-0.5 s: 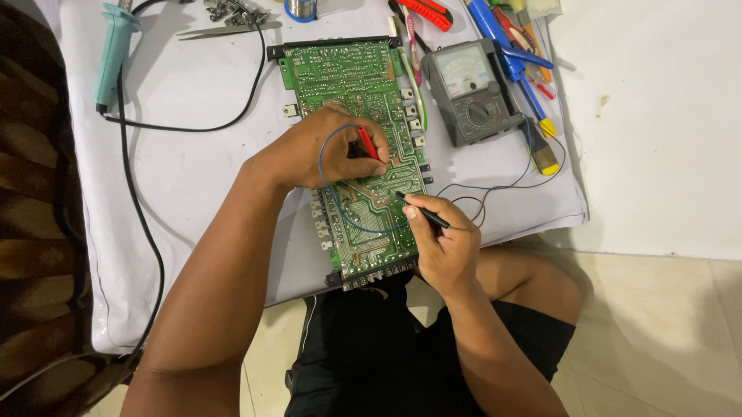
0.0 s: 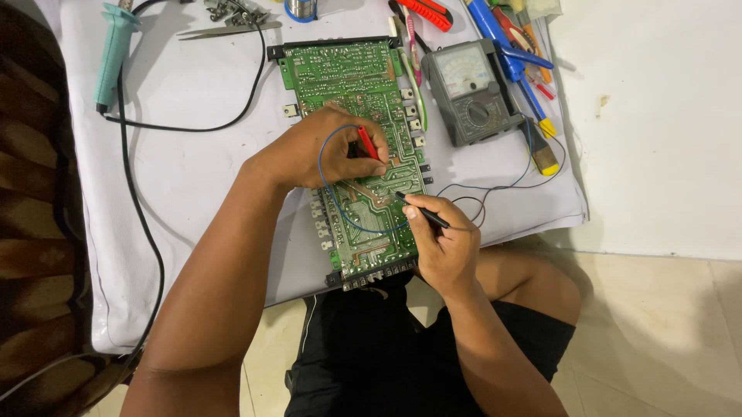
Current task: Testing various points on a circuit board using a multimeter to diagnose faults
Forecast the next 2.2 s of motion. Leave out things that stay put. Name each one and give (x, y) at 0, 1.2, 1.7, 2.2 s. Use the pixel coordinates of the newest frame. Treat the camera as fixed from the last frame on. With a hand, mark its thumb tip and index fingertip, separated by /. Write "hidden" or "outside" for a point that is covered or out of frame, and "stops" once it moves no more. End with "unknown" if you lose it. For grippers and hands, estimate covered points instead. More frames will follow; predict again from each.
left hand: (388, 168)/(387, 158) (389, 180)/(382, 164) stops

